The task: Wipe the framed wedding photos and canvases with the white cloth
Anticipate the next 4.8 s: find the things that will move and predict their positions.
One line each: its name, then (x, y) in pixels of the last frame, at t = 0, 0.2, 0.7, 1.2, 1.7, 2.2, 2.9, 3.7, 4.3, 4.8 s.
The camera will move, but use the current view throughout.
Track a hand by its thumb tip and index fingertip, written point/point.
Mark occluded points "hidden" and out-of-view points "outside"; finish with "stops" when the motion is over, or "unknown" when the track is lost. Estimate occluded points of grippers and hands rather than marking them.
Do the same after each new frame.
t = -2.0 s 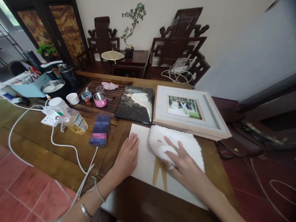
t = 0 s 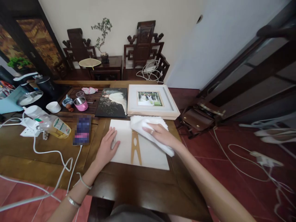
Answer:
white cloth: (152, 132) (162, 154) (157, 127) (158, 134) (160, 141) (157, 129) (161, 138) (164, 145) (143, 160) (144, 132)
right hand: (144, 129)/(141, 129) (164, 170)/(157, 173) (155, 139)/(147, 138) unknown

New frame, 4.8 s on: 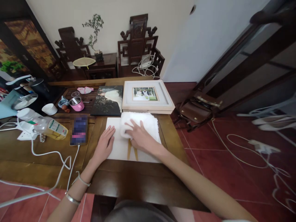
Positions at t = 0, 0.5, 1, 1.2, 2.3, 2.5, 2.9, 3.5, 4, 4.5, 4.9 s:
white cloth: (140, 128) (137, 142) (123, 154) (139, 152) (158, 145) (164, 169) (139, 126) (149, 140) (162, 146) (150, 125) (144, 168)
left hand: (114, 137)/(118, 129) (114, 137)/(118, 129) (93, 129)/(102, 122) (110, 134)/(112, 127) (113, 137)/(116, 130) stops
right hand: (134, 140)/(125, 135) (140, 159)/(127, 155) (115, 174)/(108, 168) (132, 170)/(121, 163) (163, 166)/(149, 164) (181, 198)/(159, 195) (133, 139)/(123, 133) (153, 157)/(139, 153) (169, 165)/(154, 166) (148, 135)/(138, 132) (145, 195)/(132, 189)

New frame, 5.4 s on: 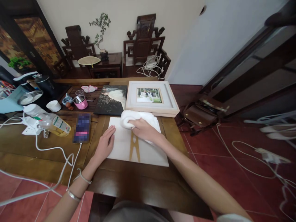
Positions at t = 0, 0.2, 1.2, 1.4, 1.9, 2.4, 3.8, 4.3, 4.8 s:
white cloth: (141, 122) (139, 144) (133, 162) (139, 138) (135, 123) (168, 170) (160, 141) (151, 133) (143, 156)
left hand: (114, 136)/(118, 129) (114, 135)/(118, 128) (104, 131)/(109, 123) (113, 134)/(117, 128) (115, 136)/(119, 131) stops
right hand: (135, 130)/(127, 129) (132, 161)/(123, 154) (125, 183)/(117, 176) (134, 151)/(126, 147) (130, 122)/(124, 124) (182, 194)/(163, 193) (159, 152)/(148, 149) (150, 146)/(140, 144) (140, 178)/(129, 172)

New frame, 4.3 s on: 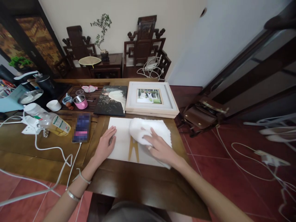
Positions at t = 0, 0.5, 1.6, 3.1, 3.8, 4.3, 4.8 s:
white cloth: (151, 134) (142, 157) (141, 145) (168, 153) (152, 171) (191, 179) (178, 150)
white wedding portrait panel with wooden stand: (135, 140) (135, 140) (135, 140) (137, 141) (125, 176) (148, 153) (123, 156)
left hand: (116, 137)/(119, 130) (116, 137)/(119, 130) (115, 136)/(119, 128) (112, 134)/(110, 129) (92, 203)/(86, 153) (108, 183)/(104, 158) (100, 182)/(103, 168)
right hand: (149, 146)/(139, 144) (139, 178)/(129, 172) (145, 161)/(135, 161) (175, 173)/(163, 171) (156, 195)/(142, 169) (171, 148)/(164, 138) (166, 148)/(171, 153)

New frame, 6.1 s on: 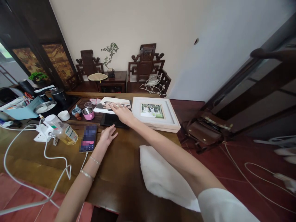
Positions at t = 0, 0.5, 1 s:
dark wedding photo panel: (114, 121) (115, 120) (107, 127)
left hand: (115, 126)/(112, 127) (111, 120)/(110, 122) (103, 132)/(98, 135)
right hand: (120, 112)/(110, 106) (122, 109)/(111, 102) (123, 107)/(112, 101)

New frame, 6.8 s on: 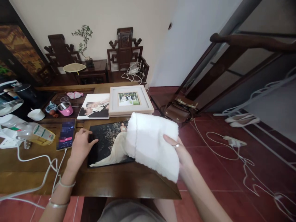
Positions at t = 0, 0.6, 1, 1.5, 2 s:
white cloth: (154, 144) (147, 139) (151, 136) (144, 143) (143, 138)
dark wedding photo panel: (110, 157) (112, 145) stops
right hand: (163, 135)/(163, 130) (151, 139)/(156, 130) (154, 138)/(161, 130) (152, 143)/(157, 131) (152, 148)/(151, 136)

